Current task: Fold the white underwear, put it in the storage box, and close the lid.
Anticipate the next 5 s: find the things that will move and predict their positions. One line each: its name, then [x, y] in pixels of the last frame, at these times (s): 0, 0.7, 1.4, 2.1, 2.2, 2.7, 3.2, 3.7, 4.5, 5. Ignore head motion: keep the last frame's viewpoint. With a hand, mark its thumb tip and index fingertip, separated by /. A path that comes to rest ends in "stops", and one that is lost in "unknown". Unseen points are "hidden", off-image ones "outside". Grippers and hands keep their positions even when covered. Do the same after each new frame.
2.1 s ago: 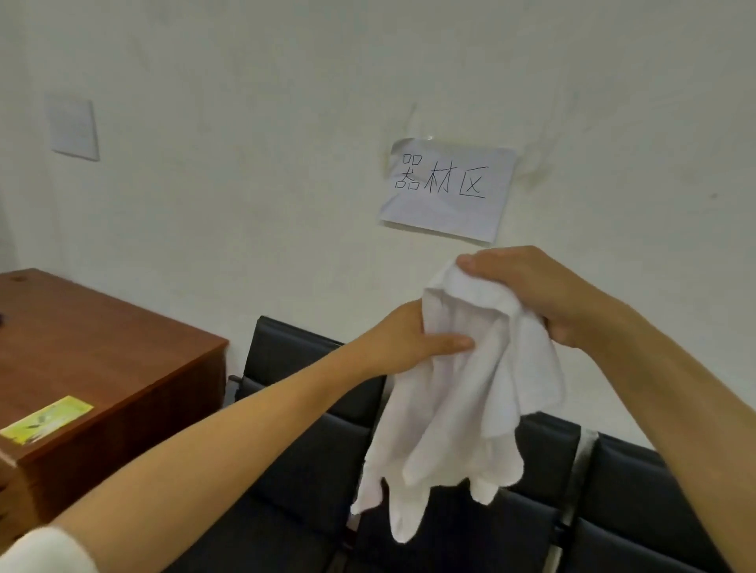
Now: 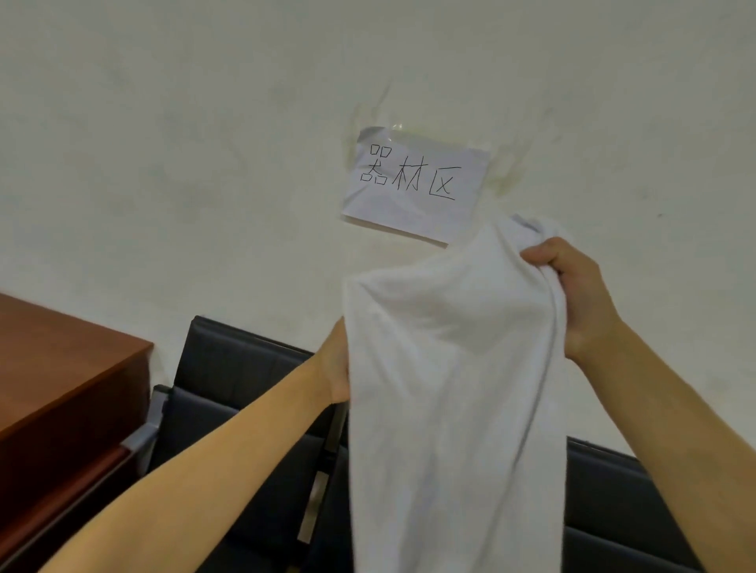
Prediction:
white underwear: [458, 408] [402, 400] [366, 439] [368, 453] [373, 462] [448, 521] outside outside [452, 531] outside
left hand: [396, 307]/[403, 331] [350, 271]/[372, 271] [273, 273]/[285, 256] [207, 314]/[203, 309] [219, 326]/[216, 320] [286, 358]/[303, 347] [356, 567]/[359, 542] outside [350, 471]/[354, 474] unknown
right hand: [519, 255]/[492, 235] [542, 360]/[532, 348] [501, 352]/[502, 356] [539, 380]/[528, 371] [545, 393]/[541, 388] [647, 495]/[635, 478] outside outside [588, 561]/[563, 537] unknown

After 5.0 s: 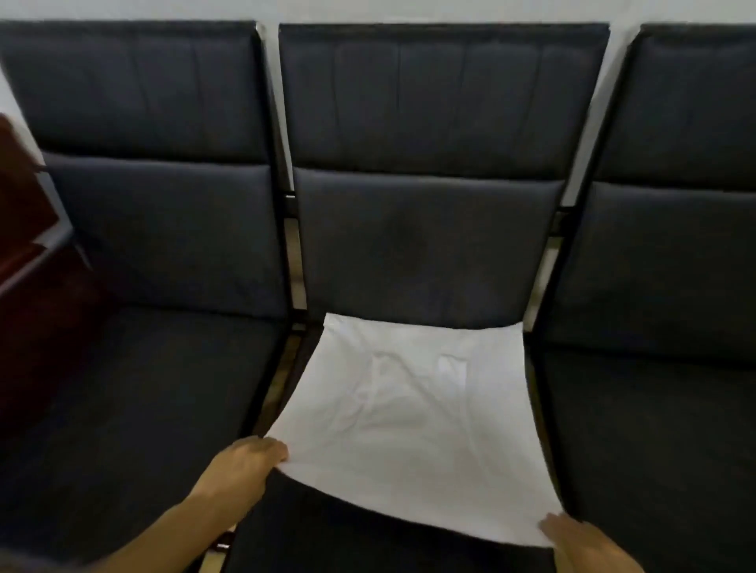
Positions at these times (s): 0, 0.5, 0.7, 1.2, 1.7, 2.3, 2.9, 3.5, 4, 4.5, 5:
white underwear: [422, 334] [416, 449] [414, 480] [413, 441] [412, 428] [417, 427] [388, 438] [385, 429] [403, 42] hidden hidden

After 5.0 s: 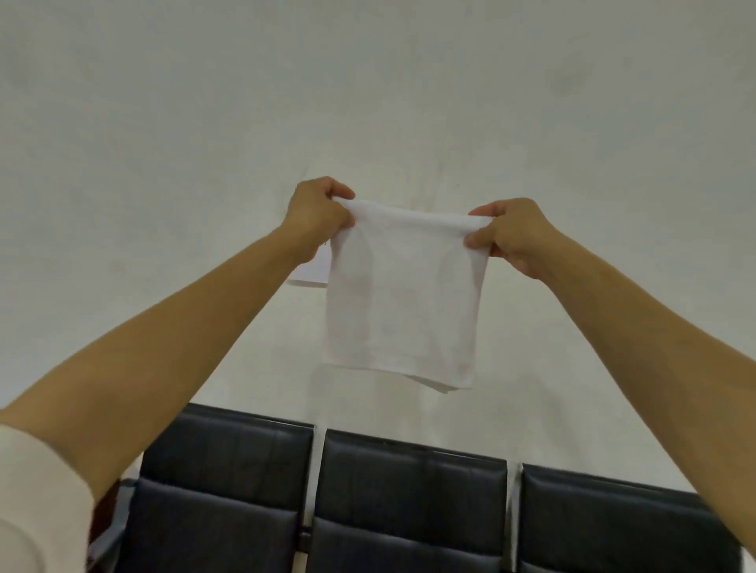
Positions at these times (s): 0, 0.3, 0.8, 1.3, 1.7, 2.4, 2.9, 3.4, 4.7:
white underwear: [405, 293] [400, 260] [432, 237] [456, 263] [491, 318] outside hidden hidden hidden
left hand: [347, 220]/[353, 198] [350, 189]/[353, 163] [375, 180]/[377, 159] [404, 207]/[400, 196] [445, 256]/[442, 247] outside unknown
right hand: [467, 248]/[466, 222] [467, 220]/[465, 195] [485, 181]/[488, 156] [511, 206]/[512, 199] [561, 272]/[562, 266] outside unknown

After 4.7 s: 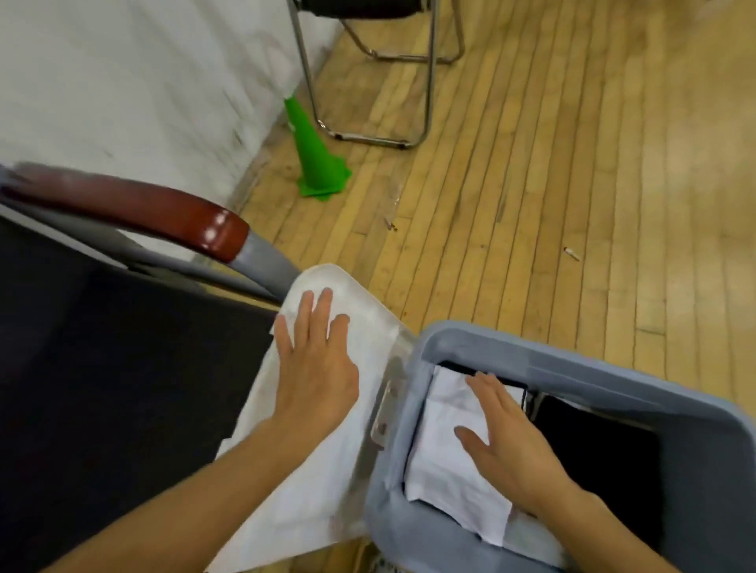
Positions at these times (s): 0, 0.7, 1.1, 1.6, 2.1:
white plastic box lid: [313, 425] [403, 456] [532, 482] [559, 495] [509, 475]
left hand: [339, 371]/[336, 323] [415, 340]/[446, 392] [533, 452]/[537, 469] [416, 425]/[402, 413] [405, 401]/[377, 379]
right hand: [451, 416]/[461, 362] [429, 401]/[438, 381] [716, 522]/[740, 495] outside [727, 529]/[736, 508]

